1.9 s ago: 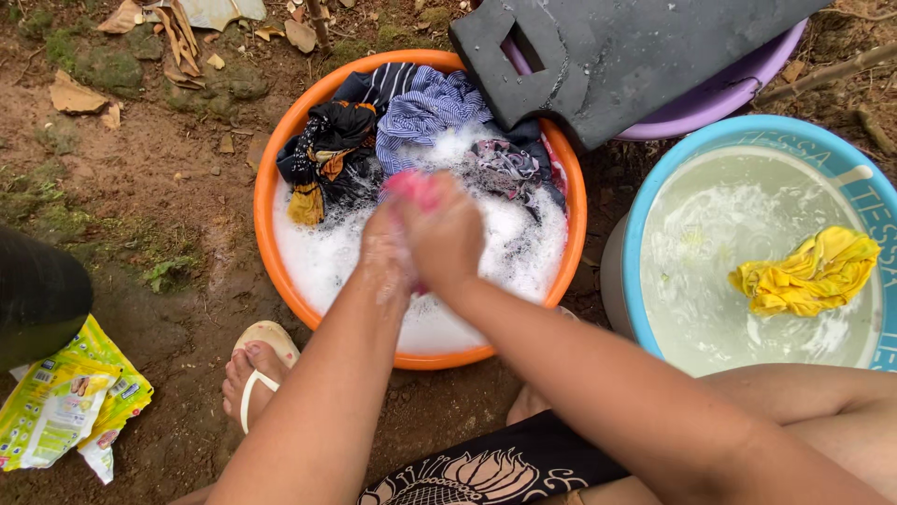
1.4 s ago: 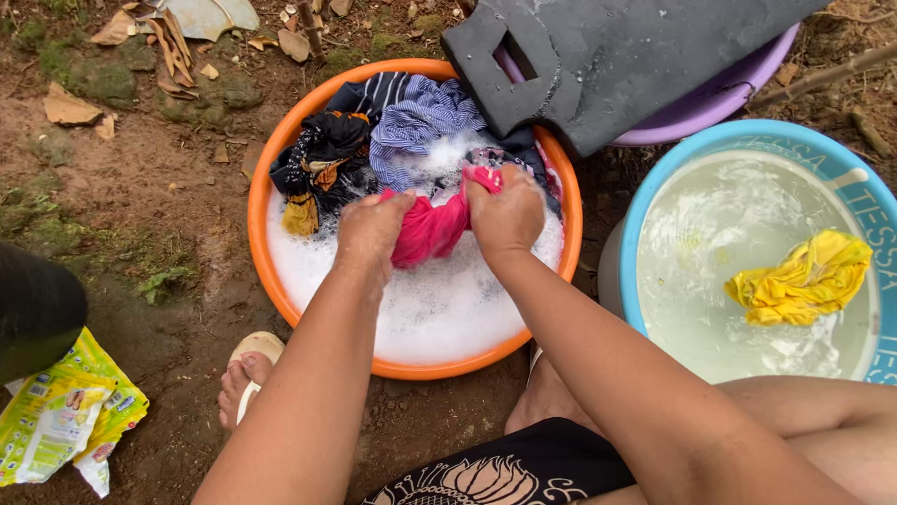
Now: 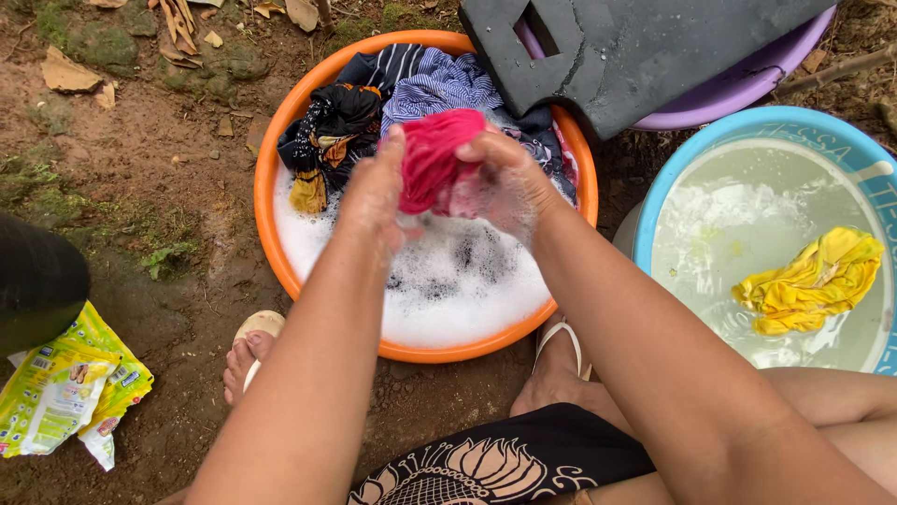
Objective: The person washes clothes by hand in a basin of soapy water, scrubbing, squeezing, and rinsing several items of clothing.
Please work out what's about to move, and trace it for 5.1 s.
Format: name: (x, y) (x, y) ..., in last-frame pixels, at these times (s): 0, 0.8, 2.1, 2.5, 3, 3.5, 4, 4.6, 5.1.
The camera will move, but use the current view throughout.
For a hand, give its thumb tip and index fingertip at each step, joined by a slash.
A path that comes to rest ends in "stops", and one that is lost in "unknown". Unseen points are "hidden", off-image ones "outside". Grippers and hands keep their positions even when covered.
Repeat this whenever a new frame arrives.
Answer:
pink garment: (437, 157) (367, 185) (441, 237) (449, 209) (395, 194) (404, 164) (431, 204) (443, 235) (447, 209)
left hand: (406, 120)/(428, 141) (352, 117)/(368, 169) (405, 287)/(399, 282) (460, 176)/(456, 183) (402, 164)/(415, 168) (402, 155)/(420, 160) (418, 164)/(420, 170) (403, 276)/(404, 272) (455, 172)/(445, 179)
right hand: (462, 147)/(449, 130) (318, 216)/(351, 220) (457, 283)/(454, 272) (457, 229)/(453, 216) (403, 181)/(395, 162) (390, 167)/(401, 156) (454, 151)/(461, 148) (457, 263)/(431, 224) (459, 191)/(448, 202)

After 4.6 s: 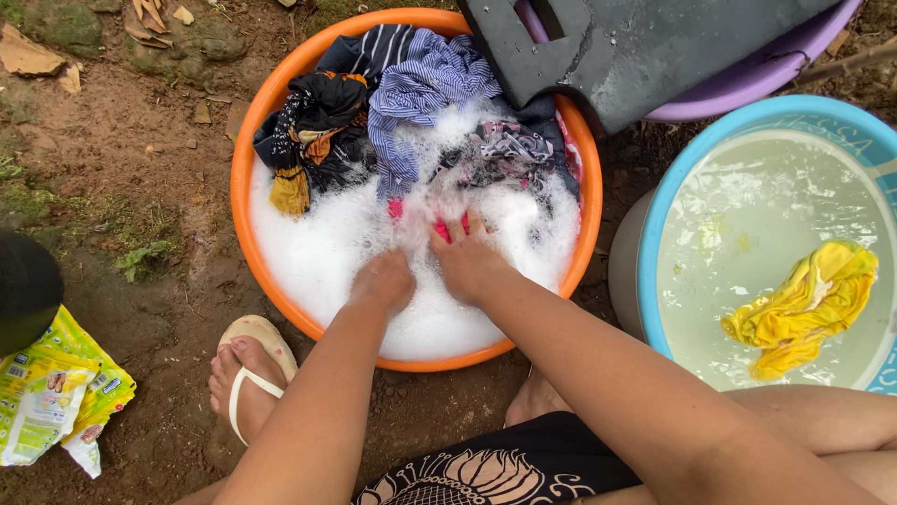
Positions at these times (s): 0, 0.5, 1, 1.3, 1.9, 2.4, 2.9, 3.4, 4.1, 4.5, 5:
pink garment: (440, 227) (444, 204) (405, 187) (388, 151) (425, 202) (427, 195) (463, 229) (459, 200) (346, 201) (370, 192) (370, 207)
left hand: (399, 270)/(400, 265) (452, 170)/(441, 177) (390, 158)/(392, 174) (371, 137)/(377, 136) (427, 145)/(447, 156) (413, 144)/(431, 156) (408, 260)/(389, 250) (475, 161)/(438, 166) (344, 145)/(371, 169) (361, 132)/(366, 151) (379, 146)/(385, 162)
right hand: (455, 257)/(427, 217) (456, 182)/(445, 193) (383, 128)/(383, 146) (364, 154)/(379, 166) (430, 125)/(433, 148) (442, 119)/(464, 136) (439, 268)/(431, 243) (465, 175)/(454, 177) (320, 205)/(343, 217) (349, 199)/(373, 229) (371, 188)/(391, 217)

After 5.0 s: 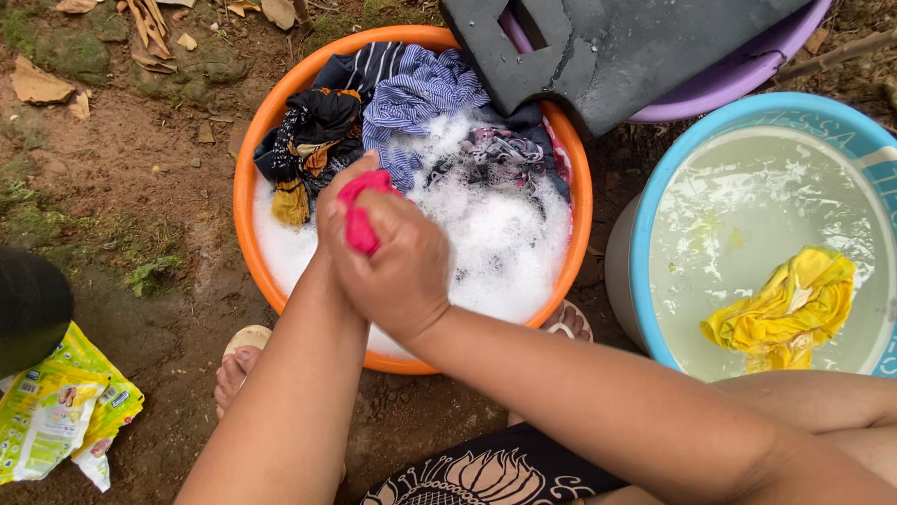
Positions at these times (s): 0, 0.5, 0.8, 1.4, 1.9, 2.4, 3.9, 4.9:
pink garment: (359, 210) (430, 186) (413, 240) (443, 189) (421, 165) (395, 160) (393, 221) (420, 175)
left hand: (366, 151)/(373, 166) (369, 155)/(349, 165) (383, 238)/(357, 225) (383, 248)/(378, 249) (373, 122)/(395, 108) (372, 134)/(396, 145) (398, 248)/(360, 239) (406, 131)/(414, 115)
right hand: (356, 191)/(378, 218) (473, 141)/(480, 150) (433, 219)/(428, 208) (454, 263)/(461, 261) (455, 129)/(414, 162) (366, 135)/(384, 130) (445, 218)/(415, 199) (452, 142)/(430, 167)

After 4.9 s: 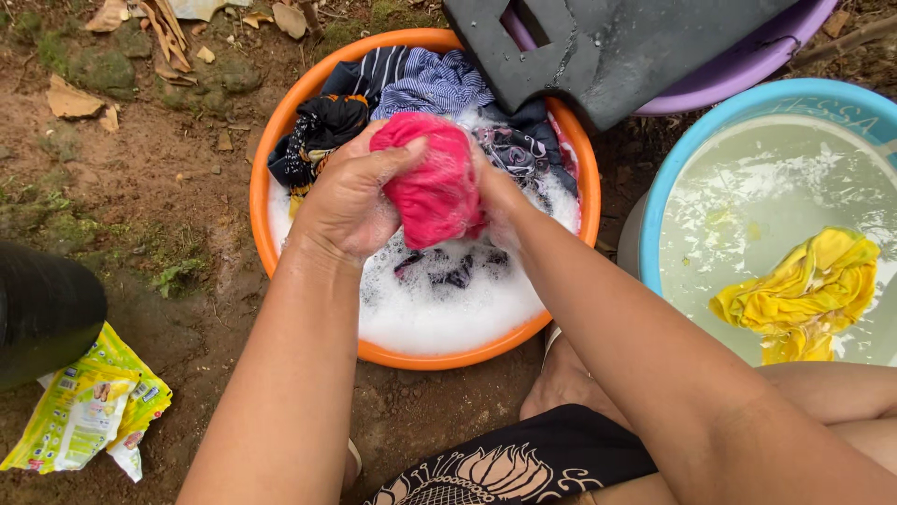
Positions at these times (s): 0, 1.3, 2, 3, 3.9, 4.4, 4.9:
pink garment: (432, 180) (435, 158) (432, 205) hidden (427, 216) (461, 251) (462, 249)
left hand: (417, 136)/(425, 121) (419, 130)/(434, 152) (432, 145)/(446, 149) (428, 268)/(419, 263) (412, 185)/(418, 200) (441, 321)/(425, 286) (464, 332)/(443, 318)
right hand: (464, 147)/(443, 172) (412, 133)/(437, 171) (435, 110)/(455, 143) (477, 298)/(466, 292) (465, 228)/(446, 178) (511, 218)/(498, 221) (506, 283)/(509, 246)

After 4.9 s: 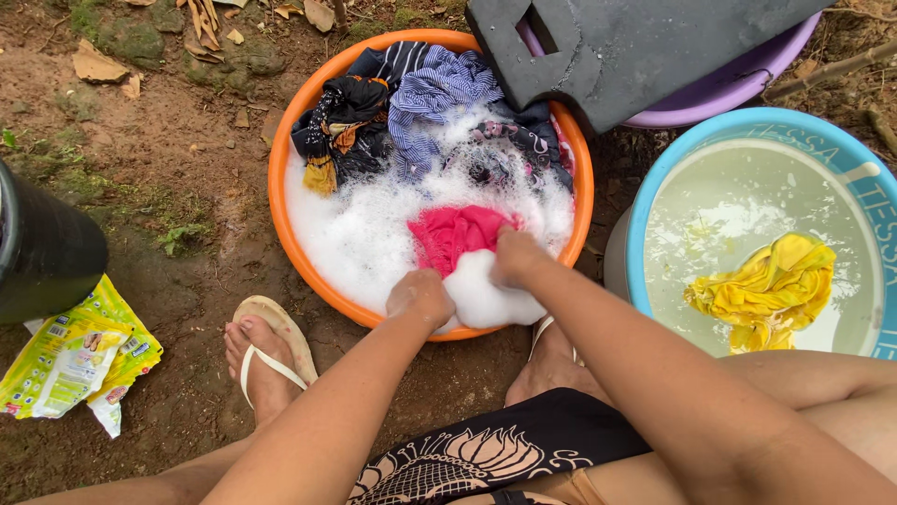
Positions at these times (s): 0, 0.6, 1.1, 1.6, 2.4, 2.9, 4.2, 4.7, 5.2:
pink garment: (460, 234) (414, 197) (440, 215) (425, 197) (386, 148) (402, 150) (434, 195) (410, 215) (438, 177)
left hand: (456, 311)/(436, 297) (399, 254)/(395, 222) (393, 297)/(395, 287) (422, 250)/(417, 247) (392, 115)/(409, 132) (394, 108)/(414, 133) (412, 222)/(387, 202) (402, 250)/(400, 255) (446, 146)/(446, 157)
right hand: (499, 272)/(504, 238) (446, 248)/(433, 230) (485, 282)/(460, 264) (453, 275)/(446, 262) (370, 162)/(374, 139) (382, 165)/(397, 161) (447, 226)/(434, 204) (468, 270)/(457, 255) (466, 174)/(463, 176)

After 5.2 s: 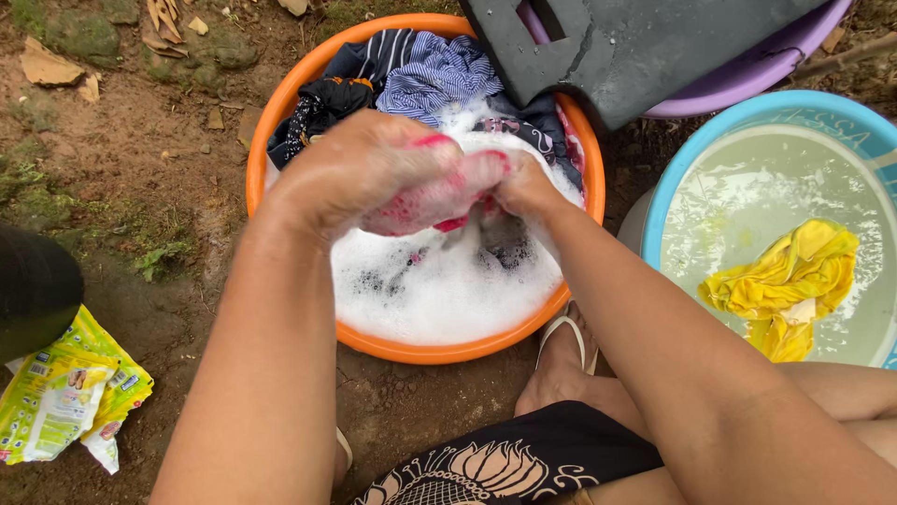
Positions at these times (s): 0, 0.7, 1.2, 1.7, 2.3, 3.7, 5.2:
pink garment: (437, 191) (404, 168) (437, 157) (447, 196) (455, 223) (510, 153) (621, 69)
left hand: (446, 167)/(447, 176) (394, 141)/(421, 142) (413, 165)/(425, 165) (432, 151)/(446, 170) (407, 261)/(416, 229) (432, 89)/(436, 17) (470, 93)/outside
right hand: (467, 179)/(463, 181) (367, 169)/(401, 168) (409, 150)/(434, 164) (432, 127)/(454, 138) (471, 265)/(450, 251) (478, 153)/(466, 135) (583, 121)/(554, 63)

